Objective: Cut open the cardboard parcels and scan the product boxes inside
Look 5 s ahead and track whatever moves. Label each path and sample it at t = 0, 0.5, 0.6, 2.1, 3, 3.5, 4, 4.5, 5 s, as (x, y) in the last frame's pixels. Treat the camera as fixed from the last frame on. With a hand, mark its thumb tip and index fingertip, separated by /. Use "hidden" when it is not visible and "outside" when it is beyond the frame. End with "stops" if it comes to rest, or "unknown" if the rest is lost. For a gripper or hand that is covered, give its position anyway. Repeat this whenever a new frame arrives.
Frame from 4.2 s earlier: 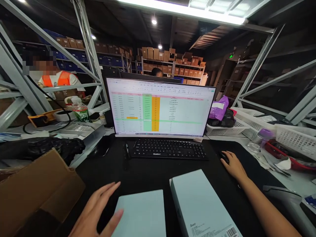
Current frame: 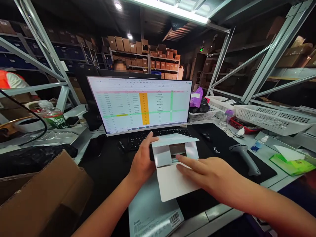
light blue product box with end flaps: (174, 153) (177, 160) (177, 159) (193, 167) (203, 171) (212, 173) (205, 178) (188, 164) (179, 153)
clear pouch with blue trim: (178, 152) (182, 160) (183, 159) (206, 176) (234, 177) (244, 179) (296, 159) (232, 164) (222, 172)
left hand: (161, 152)/(149, 132) (164, 155)/(163, 143) (166, 157)/(164, 144) (176, 169)/(183, 154) (190, 178)/(192, 157) (196, 182)/(196, 160) (177, 173)/(190, 161) (170, 175)/(183, 158) (207, 181)/(205, 146)
right hand: (194, 173)/(183, 169) (198, 159)/(193, 155) (194, 159)/(188, 149) (218, 179)/(210, 166) (225, 176)/(225, 165) (235, 177)/(236, 169) (293, 171)/(283, 157) (247, 177)/(258, 170) (232, 174)/(228, 155)

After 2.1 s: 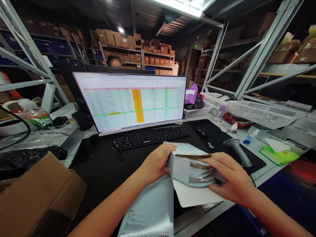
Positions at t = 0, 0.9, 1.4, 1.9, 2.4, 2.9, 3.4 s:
light blue product box with end flaps: (188, 163) (197, 166) (205, 168) (199, 173) (183, 160) (183, 155) (183, 155)
clear pouch with blue trim: (200, 171) (227, 172) (235, 173) (281, 151) (223, 159) (215, 168) (199, 159)
left hand: (171, 166)/(177, 151) (185, 174)/(186, 153) (191, 177)/(190, 156) (172, 169)/(184, 157) (165, 172)/(177, 155) (201, 176)/(198, 142) (203, 165)/(188, 152)
right hand: (211, 173)/(203, 162) (218, 170)/(218, 159) (227, 170)/(228, 163) (280, 162)/(271, 149) (238, 170)/(249, 163) (225, 168)/(221, 149) (200, 169)/(194, 159)

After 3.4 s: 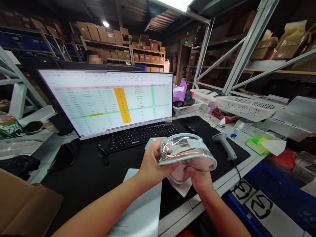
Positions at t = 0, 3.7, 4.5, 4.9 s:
clear pouch with blue trim: (187, 157) (180, 143) stops
left hand: (184, 164)/(171, 151) (135, 150)/(128, 141) stops

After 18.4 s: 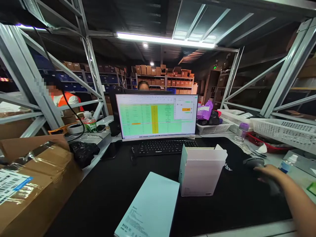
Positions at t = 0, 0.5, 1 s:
right hand: (254, 162)/(261, 172) (218, 146)/(221, 142) (219, 140)/(216, 142)

